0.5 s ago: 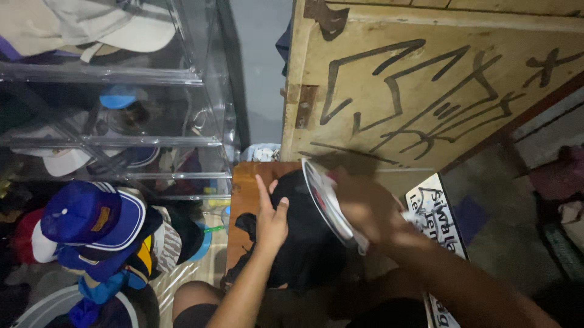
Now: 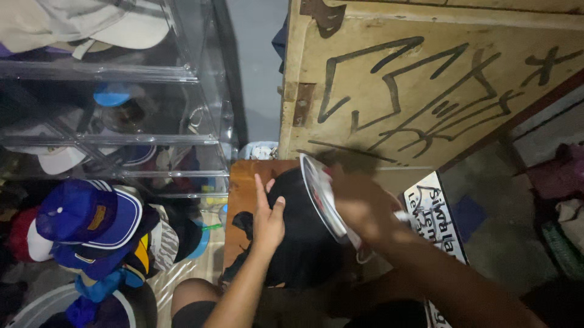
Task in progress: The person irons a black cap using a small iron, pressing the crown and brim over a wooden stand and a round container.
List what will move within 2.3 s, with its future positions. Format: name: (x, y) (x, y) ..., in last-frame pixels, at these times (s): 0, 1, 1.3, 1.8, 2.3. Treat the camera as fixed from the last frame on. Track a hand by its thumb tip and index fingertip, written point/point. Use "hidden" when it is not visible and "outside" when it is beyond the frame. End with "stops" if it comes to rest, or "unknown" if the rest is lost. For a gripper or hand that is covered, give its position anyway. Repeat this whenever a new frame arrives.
small white and pink iron: (327, 200) (322, 193) (314, 183) (324, 190) (330, 191)
left hand: (281, 200)/(256, 175) (281, 201)/(257, 175) (280, 200)/(257, 174) (279, 198)/(265, 172) (280, 199)/(272, 173)
right hand: (334, 192)/(337, 185) (320, 171)/(324, 176) (318, 161)/(322, 167) (325, 175)/(331, 177) (333, 176)/(341, 181)

